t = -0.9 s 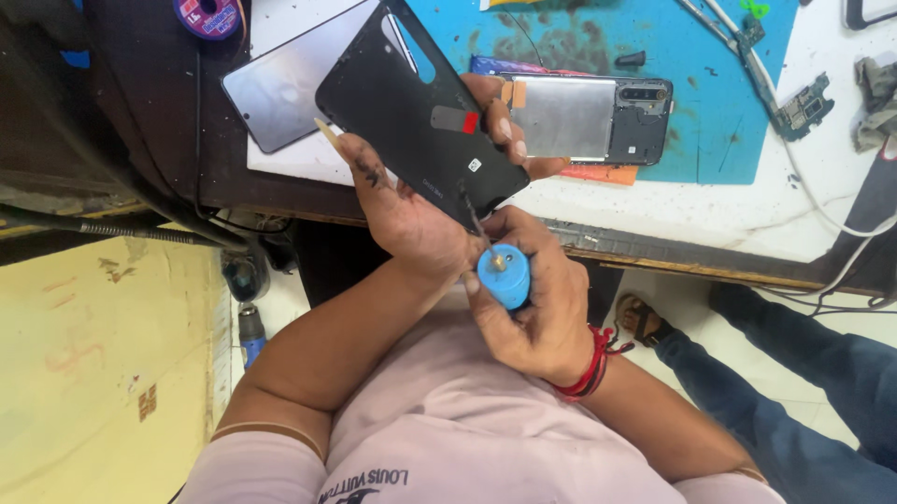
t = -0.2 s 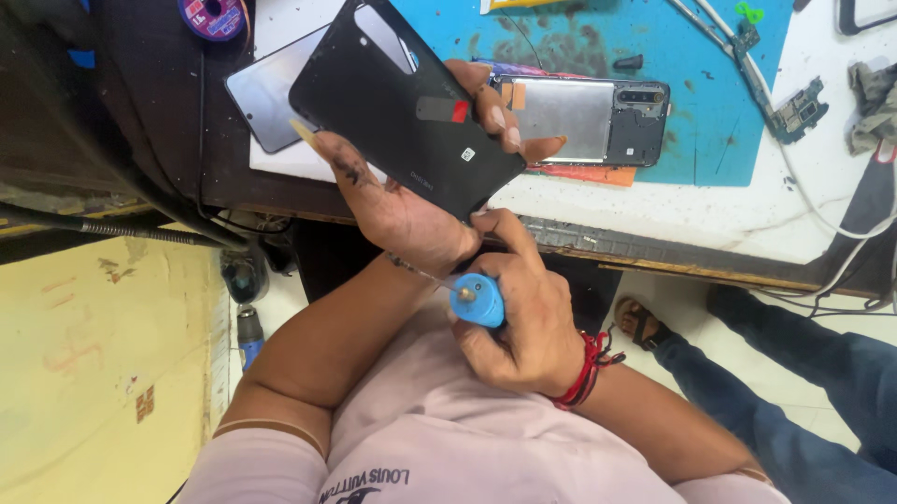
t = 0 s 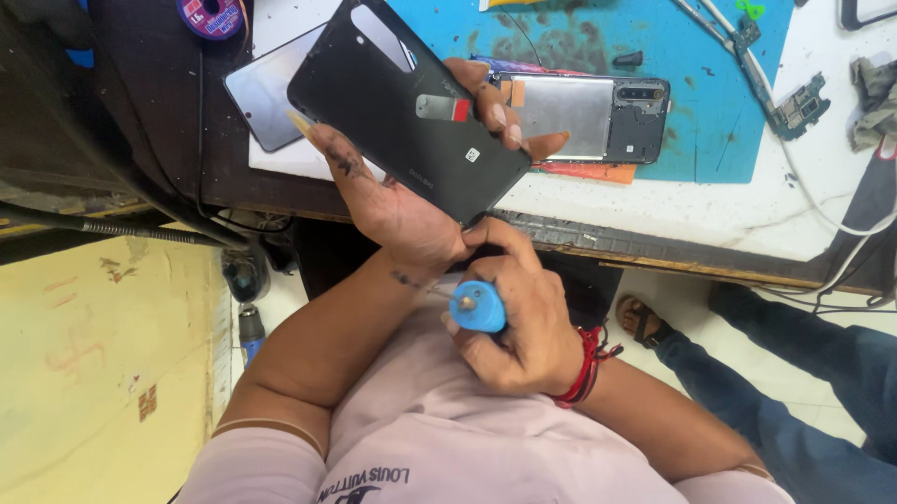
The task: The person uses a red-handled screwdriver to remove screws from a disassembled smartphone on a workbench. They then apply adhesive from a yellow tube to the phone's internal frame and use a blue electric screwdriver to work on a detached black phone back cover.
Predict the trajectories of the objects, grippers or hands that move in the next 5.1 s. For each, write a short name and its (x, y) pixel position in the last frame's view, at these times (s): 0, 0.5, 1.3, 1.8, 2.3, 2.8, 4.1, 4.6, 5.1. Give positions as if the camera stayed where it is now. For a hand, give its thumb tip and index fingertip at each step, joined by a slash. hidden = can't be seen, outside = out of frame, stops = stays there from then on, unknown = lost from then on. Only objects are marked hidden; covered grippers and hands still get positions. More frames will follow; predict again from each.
black phone back cover: (408, 111) (407, 101) (477, 136) (479, 129) (493, 137) (457, 114) (364, 99) (377, 101) (388, 110)
blue electric screwdriver: (476, 307) (475, 307) (468, 323) (459, 322) (467, 313) (465, 340) (519, 278) stops
left hand: (299, 138)/(471, 100) (303, 138)/(474, 92) (396, 80)/(542, 124) (403, 77)/(544, 129) (422, 76)/(560, 125) (350, 51)/(527, 89) (245, 122)/(409, 62) (261, 126)/(420, 66) (267, 138)/(444, 73)
right hand: (461, 314)/(474, 273) (464, 312)/(475, 279) (461, 311)/(466, 286) (461, 318)/(462, 289) (464, 307)/(466, 276) (455, 334)/(461, 305) (497, 297)/(527, 261) (496, 295)/(523, 259) (491, 297)/(519, 262)

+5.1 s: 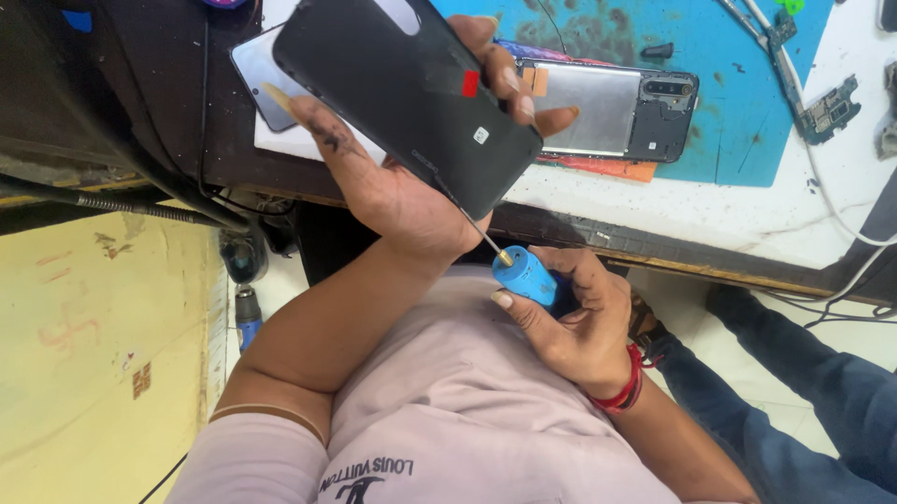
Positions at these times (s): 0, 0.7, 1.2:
black phone back cover: (409, 95) (496, 151) (560, 240)
blue electric screwdriver: (524, 276) (584, 225) (687, 227)
left hand: (280, 119)/(472, 58) (388, 167)/(542, 100) (552, 184)/(620, 237)
right hand: (501, 293)/(532, 259) (549, 239)/(593, 195) (669, 256)/(710, 195)

